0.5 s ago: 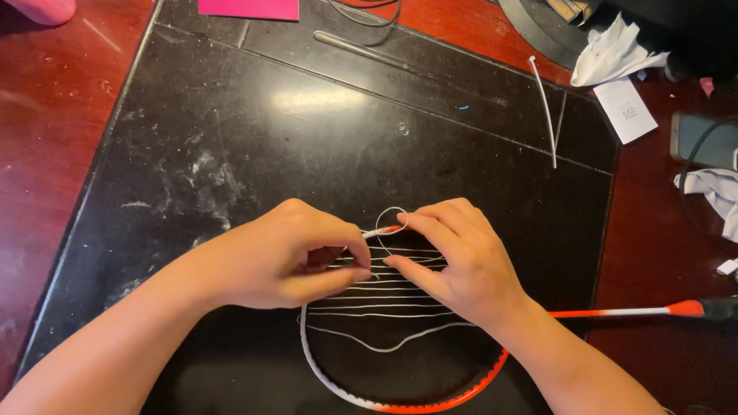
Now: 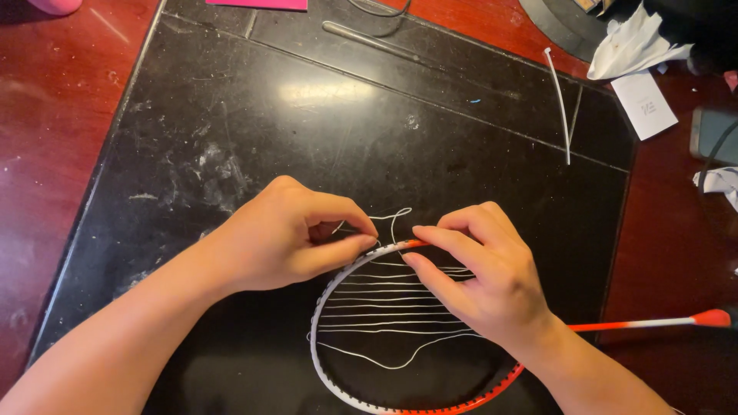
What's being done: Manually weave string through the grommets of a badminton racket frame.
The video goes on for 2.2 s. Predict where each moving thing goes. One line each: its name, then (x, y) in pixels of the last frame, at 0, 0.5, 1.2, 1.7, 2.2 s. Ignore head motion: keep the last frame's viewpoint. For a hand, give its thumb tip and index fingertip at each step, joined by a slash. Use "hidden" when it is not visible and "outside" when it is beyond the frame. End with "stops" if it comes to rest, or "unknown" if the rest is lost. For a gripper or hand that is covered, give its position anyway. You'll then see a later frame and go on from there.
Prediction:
left hand: (365, 247)/(367, 240) (378, 271)/(378, 267) (384, 283)/(383, 274) stops
right hand: (414, 257)/(421, 229) (441, 274)/(459, 243) stops

